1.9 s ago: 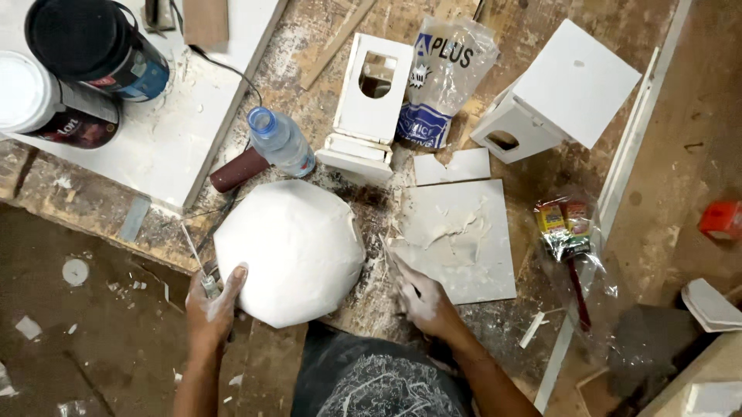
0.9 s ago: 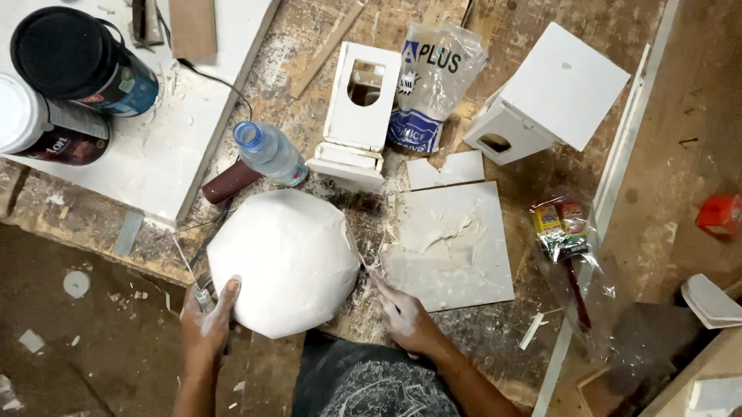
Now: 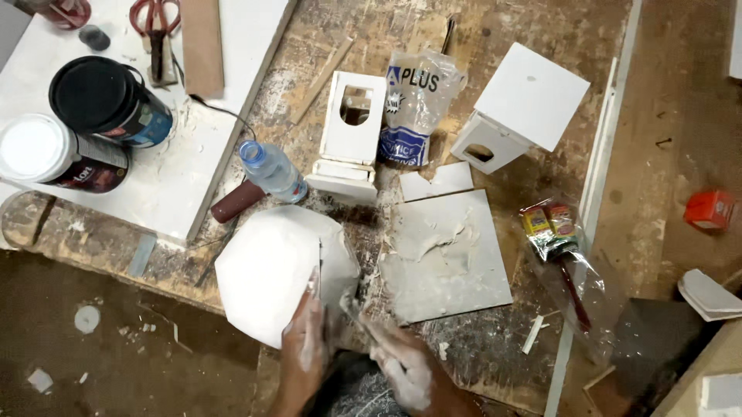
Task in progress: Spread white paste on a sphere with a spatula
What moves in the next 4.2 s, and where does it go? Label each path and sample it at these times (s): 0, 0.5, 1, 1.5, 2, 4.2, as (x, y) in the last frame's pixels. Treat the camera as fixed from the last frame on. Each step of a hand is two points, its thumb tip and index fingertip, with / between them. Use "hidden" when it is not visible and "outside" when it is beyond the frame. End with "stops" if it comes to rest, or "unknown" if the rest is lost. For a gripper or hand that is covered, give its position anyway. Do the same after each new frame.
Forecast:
narrow putty knife: (366, 324) (382, 298) (410, 319) (369, 294) (452, 259) (372, 288)
wide metal scraper: (318, 276) (332, 286) (340, 301) (209, 297) (214, 298) (220, 295)
left hand: (322, 309)/(334, 326) (334, 314)/(327, 291) (312, 340)/(323, 310) (261, 312)/(216, 304) (264, 314)/(216, 304) (266, 311)/(227, 307)
right hand: (381, 346)/(374, 310) (402, 319)/(382, 290) (436, 327)/(405, 310) (382, 318)/(376, 284) (480, 299)/(457, 275) (383, 318)/(369, 283)

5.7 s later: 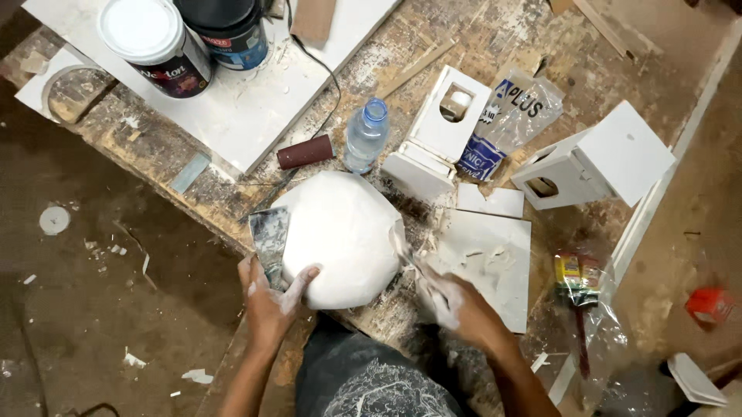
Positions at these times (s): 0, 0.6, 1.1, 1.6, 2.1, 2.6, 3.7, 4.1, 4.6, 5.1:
narrow putty knife: (413, 262) (391, 235) (374, 214) (393, 232) (403, 256) (411, 287) (470, 273) (394, 225) (426, 243) (395, 235)
wide metal scraper: (270, 241) (274, 241) (273, 238) (272, 241) (274, 241) (272, 237) (435, 293) (264, 246) (267, 255) (271, 258)
left hand: (312, 268)/(267, 248) (314, 267)/(268, 252) (313, 267)/(272, 248) (312, 270)/(271, 249) (312, 267)/(269, 252) (312, 271)/(271, 253) (418, 319)/(425, 296) (296, 270)/(280, 263) (286, 263)/(274, 260) (313, 268)/(277, 248)
right hand: (435, 289)/(418, 253) (411, 270)/(394, 234) (411, 251)/(382, 213) (409, 259)/(401, 249) (414, 284)/(400, 244) (427, 308)/(414, 276) (464, 311)/(471, 276) (407, 265)/(405, 231) (432, 266)/(432, 245) (417, 254)/(396, 227)

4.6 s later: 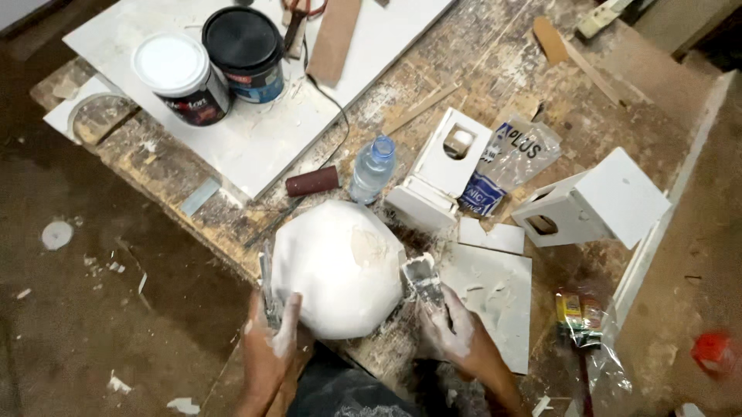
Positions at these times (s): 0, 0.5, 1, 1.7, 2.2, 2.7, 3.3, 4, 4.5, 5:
narrow putty knife: (427, 286) (396, 276) (409, 297) (414, 287) (408, 317) (417, 356) (452, 346) (403, 263) (373, 241) (381, 262)
wide metal scraper: (269, 292) (272, 295) (274, 294) (277, 300) (277, 303) (405, 319) (393, 297) (274, 304) (276, 289) (279, 290)
left hand: (287, 301)/(275, 297) (314, 307)/(279, 284) (314, 305)/(278, 280) (314, 306)/(280, 282) (315, 314)/(281, 285) (388, 345)/(379, 373) (389, 321)/(379, 289) (319, 318)/(287, 311) (306, 305)/(277, 293) (309, 306)/(281, 292)
right hand: (432, 310)/(432, 288) (418, 297)/(397, 268) (420, 313)/(412, 278) (433, 305)/(414, 272) (424, 342)/(414, 306) (441, 362)/(431, 391) (459, 372)/(447, 354) (418, 311)/(410, 274) (405, 268)/(381, 235) (432, 307)/(380, 262)

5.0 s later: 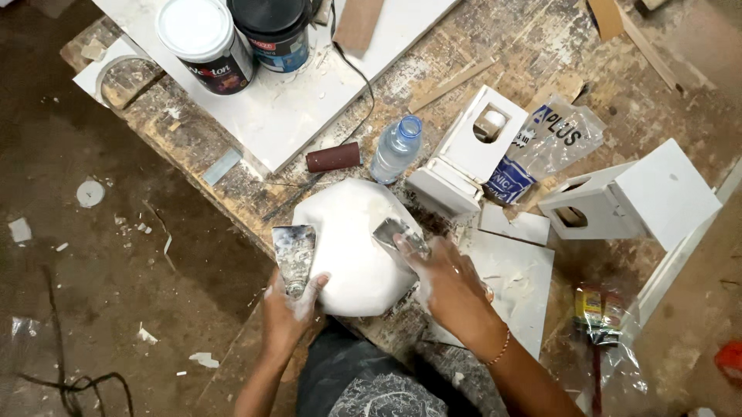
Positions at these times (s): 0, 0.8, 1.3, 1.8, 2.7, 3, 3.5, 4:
narrow putty knife: (397, 237) (422, 266) (427, 261) (414, 255) (402, 294) (412, 280) (404, 301) (424, 270)
right hand: (446, 286)/(396, 237) (444, 296)/(429, 251) (450, 286)/(433, 252) (458, 294)/(418, 247) (411, 323)/(406, 285) (409, 315)/(418, 279) (412, 326)/(415, 287) (427, 301)/(440, 267)

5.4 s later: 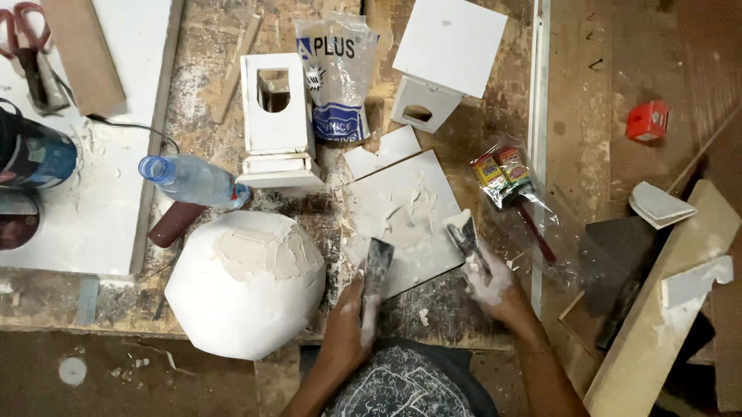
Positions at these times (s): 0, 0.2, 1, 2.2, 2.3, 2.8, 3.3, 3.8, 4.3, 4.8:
narrow putty knife: (466, 243) (436, 222) (391, 208) (436, 244) (432, 228) (469, 266) (426, 281) (427, 262) (375, 294) (343, 260)
wide metal scraper: (376, 269) (364, 260) (358, 277) (357, 275) (366, 274) (404, 298) (337, 273) (366, 328) (109, 347) (141, 305)
left hand: (373, 308)/(373, 281) (366, 299)/(363, 270) (365, 326)/(344, 273) (361, 322)/(345, 276) (362, 324)/(351, 281) (376, 322)/(391, 300) (331, 314)/(339, 299) (346, 356)/(347, 344) (161, 343)/(140, 345) (172, 302)/(185, 335)
right hand: (467, 275)/(471, 236) (454, 258)/(440, 215) (418, 214)/(401, 206) (472, 257)/(446, 237) (450, 260)/(424, 235) (461, 299)/(451, 289) (438, 304)/(417, 294) (441, 302)/(424, 305) (388, 302)/(380, 319) (317, 298)/(324, 280)

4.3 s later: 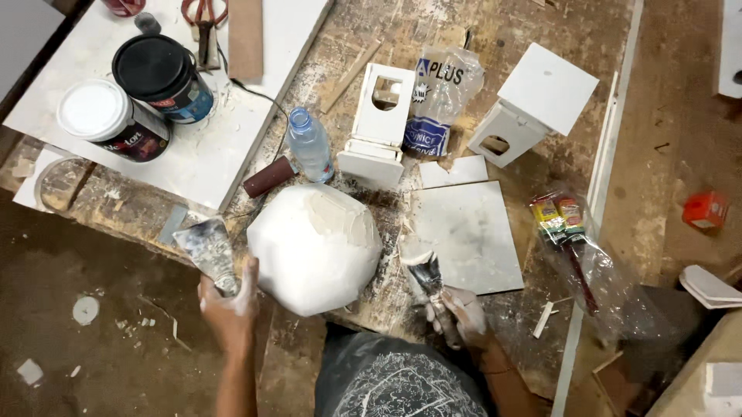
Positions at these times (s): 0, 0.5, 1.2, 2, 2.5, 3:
white faceted sphere: (314, 248) (317, 251) (307, 264) (304, 265) (308, 257) (313, 253)
narrow putty knife: (430, 285) (405, 250) (390, 283) (404, 280) (396, 236) (386, 252)
wide metal scraper: (210, 251) (233, 232) (238, 220) (224, 220) (216, 213) (245, 247)
left hand: (250, 261)/(226, 262) (258, 238)/(255, 271) (249, 242)/(224, 237) (247, 233)/(221, 234) (231, 232)/(233, 246) (283, 269)/(226, 260)
right hand: (440, 294)/(429, 309) (374, 276)/(381, 264) (377, 315)/(373, 300) (388, 301)/(381, 294) (407, 258)/(399, 240) (391, 274)/(388, 254)

